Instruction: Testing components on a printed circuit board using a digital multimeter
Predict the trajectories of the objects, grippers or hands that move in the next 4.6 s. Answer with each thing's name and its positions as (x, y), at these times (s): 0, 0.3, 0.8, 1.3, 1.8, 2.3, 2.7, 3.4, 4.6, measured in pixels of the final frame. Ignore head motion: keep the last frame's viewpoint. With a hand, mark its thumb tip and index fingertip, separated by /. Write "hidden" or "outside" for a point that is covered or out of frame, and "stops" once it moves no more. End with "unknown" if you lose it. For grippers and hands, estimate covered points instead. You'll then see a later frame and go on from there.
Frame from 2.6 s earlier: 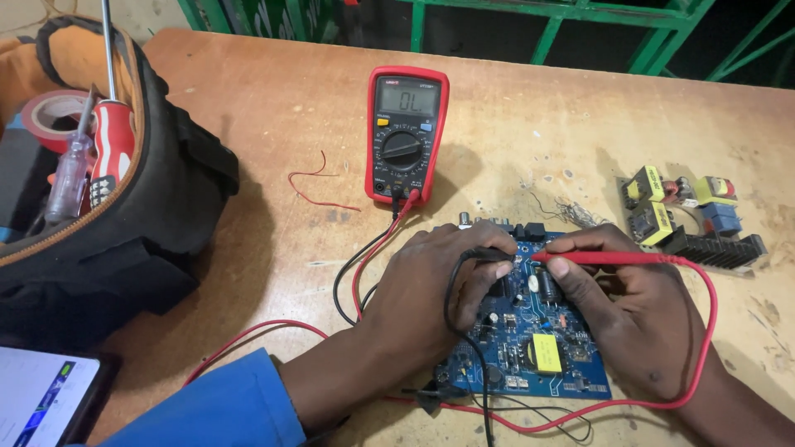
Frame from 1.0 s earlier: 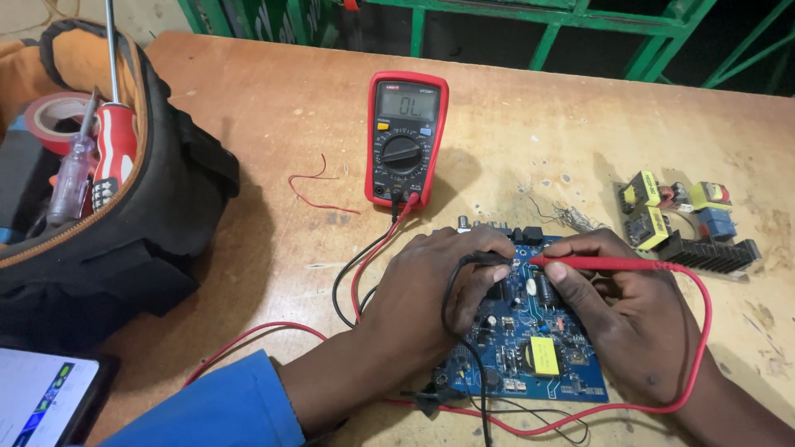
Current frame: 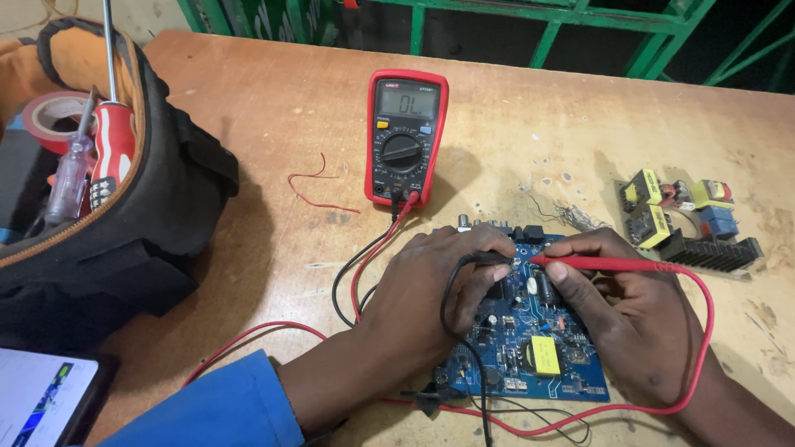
red multimeter probe: (596, 263) (597, 263) (627, 241) (588, 259) (584, 260) stops
black multimeter probe: (487, 258) (487, 258) (467, 238) (459, 234) (463, 238) (470, 244) (466, 241) (464, 239) (471, 242)
left hand: (499, 266)/(509, 262) (499, 267)/(510, 261) (482, 246)/(487, 237) (472, 241)/(478, 239) (475, 244)/(481, 237) (477, 249)/(482, 242) (476, 247)/(481, 241) (473, 245)/(478, 239) (481, 248)/(495, 237)
right hand: (554, 269)/(546, 262) (554, 269)/(545, 263) (588, 244)/(582, 241) (556, 258)/(538, 239) (552, 260)/(535, 237) (552, 262)/(536, 238) (553, 264)/(535, 240) (553, 264)/(534, 239) (551, 265)/(529, 240)

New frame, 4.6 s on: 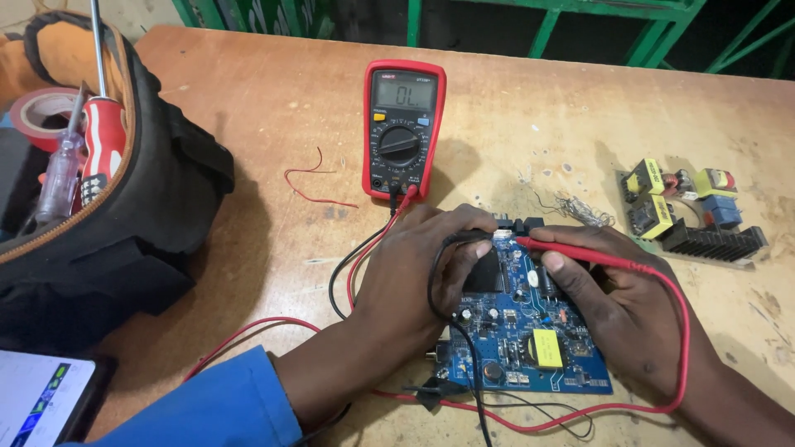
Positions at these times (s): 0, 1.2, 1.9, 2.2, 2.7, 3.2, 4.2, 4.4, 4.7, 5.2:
red multimeter probe: (581, 253) (608, 250) (610, 248) (609, 248) (610, 248) (658, 251) (627, 273) (625, 271) (625, 268) (639, 272)
black multimeter probe: (470, 236) (465, 230) (434, 210) (433, 210) (434, 211) (490, 265) (518, 298) (516, 297) (514, 296) (523, 305)
left hand: (480, 241)/(494, 230) (485, 239)/(488, 227) (453, 221)/(449, 223) (453, 222)/(448, 224) (455, 223)/(449, 224) (520, 281)/(521, 274) (538, 313)/(549, 297) (533, 310)/(548, 300) (529, 304)/(547, 300) (542, 320)/(556, 311)
right hand: (552, 258)/(529, 233) (578, 258)/(559, 249) (580, 257)/(563, 246) (580, 258)/(563, 245) (578, 257)/(562, 245) (616, 257)/(600, 276) (583, 279)/(578, 293) (582, 279)/(577, 290) (579, 276)/(576, 298) (597, 279)/(590, 288)

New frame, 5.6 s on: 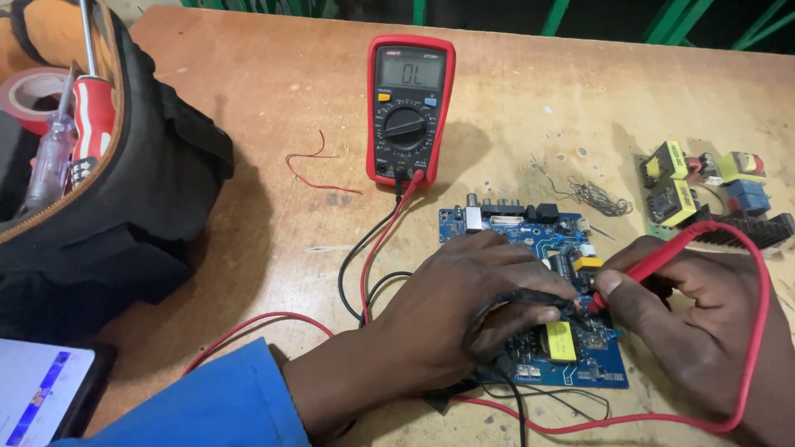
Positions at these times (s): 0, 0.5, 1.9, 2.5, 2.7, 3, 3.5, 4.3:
red multimeter probe: (646, 266) (646, 265) (646, 260) (651, 275) (636, 288) (624, 307) (612, 330) (591, 341)
black multimeter probe: (538, 298) (538, 299) (538, 297) (436, 214) (408, 227) (415, 248) (433, 253) (449, 266)
left hand: (561, 313)/(577, 299) (560, 315)/(577, 300) (559, 313)/(576, 297) (464, 223)/(471, 214) (436, 240)/(441, 239) (448, 263)/(452, 258) (462, 270)/(460, 276) (470, 287)/(471, 278)
right hand: (605, 276)/(601, 290) (606, 274)/(600, 288) (604, 272)/(596, 278) (607, 272)/(593, 261) (585, 287)/(575, 265) (573, 302)/(565, 278) (564, 327)/(553, 304) (538, 337)/(525, 318)

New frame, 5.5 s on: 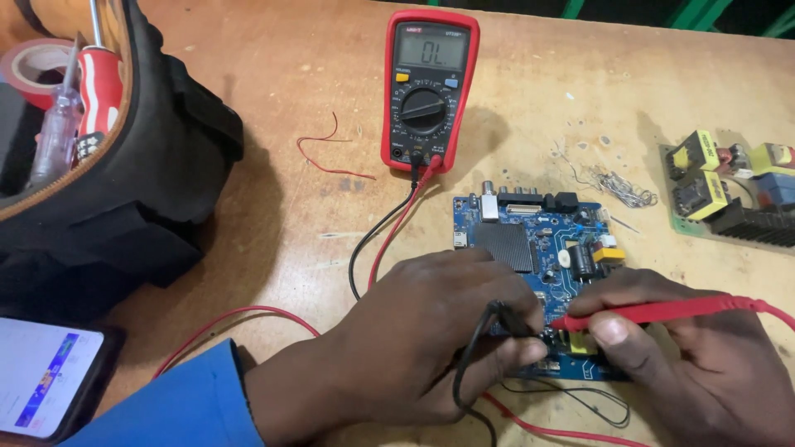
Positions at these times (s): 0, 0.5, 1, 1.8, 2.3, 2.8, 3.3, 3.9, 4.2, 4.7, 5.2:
red multimeter probe: (652, 312) (650, 316) (681, 326) (650, 334) (647, 334) (646, 334) (646, 334) (654, 339) stops
black multimeter probe: (515, 323) (521, 328) (509, 299) (525, 309) (527, 312) (528, 312) (527, 310) (529, 323) (532, 325) stops
left hand: (536, 345)/(529, 335) (542, 354)/(540, 339) (542, 330)/(537, 311) (547, 334)/(544, 316) (551, 337)/(548, 320) (550, 336)/(548, 322) (550, 334)/(547, 319) (551, 360)/(550, 345) (550, 359)/(548, 348) stops
right hand: (594, 308)/(576, 317) (589, 315)/(571, 317) (615, 324)/(593, 341) (591, 338)/(569, 346) (590, 337)/(569, 346) (591, 338)/(569, 345) (593, 338)/(571, 345) (595, 345)/(574, 350) (589, 346)/(570, 353) (586, 342)/(570, 359) (586, 342)/(570, 365)

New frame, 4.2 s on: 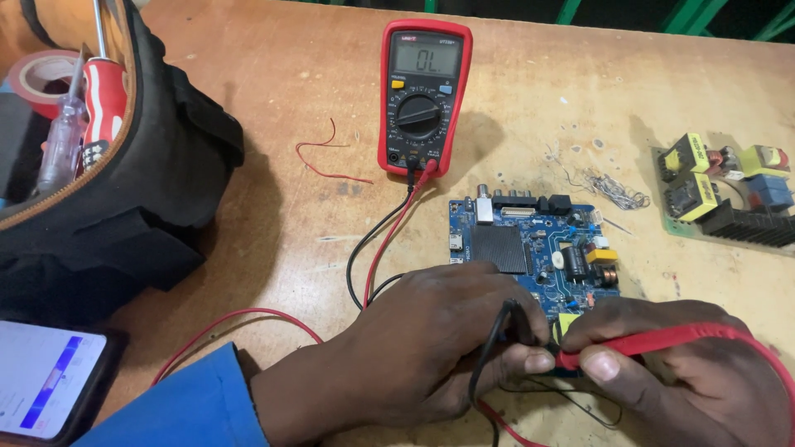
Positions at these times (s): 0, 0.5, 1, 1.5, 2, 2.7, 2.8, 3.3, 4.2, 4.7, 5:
red multimeter probe: (646, 340) (644, 340) (646, 341) (640, 338) (652, 333) (644, 339) (644, 339) (643, 339) (641, 335) (710, 275) (719, 278)
black multimeter probe: (523, 324) (522, 323) (524, 329) (521, 324) (523, 326) (524, 330) (523, 329) (523, 330) (525, 334) (516, 319) (484, 286)
left hand: (540, 358)/(539, 347) (542, 359)/(538, 347) (542, 359)/(534, 348) (543, 359)/(534, 348) (538, 352)/(549, 343) (539, 353)/(545, 346) (538, 350)/(545, 346) (538, 354)/(546, 349) (533, 355)/(540, 348) (540, 341)/(534, 331) (514, 302)/(511, 290)
right hand: (583, 345)/(565, 353) (580, 342)/(565, 359) (579, 342)/(565, 364) (580, 340)/(565, 363) (592, 334)/(583, 366) (585, 340)/(578, 371) (584, 340)/(578, 370) (586, 343)/(579, 370) (583, 337)/(591, 372) (697, 263)/(647, 267) (678, 281)/(644, 253)

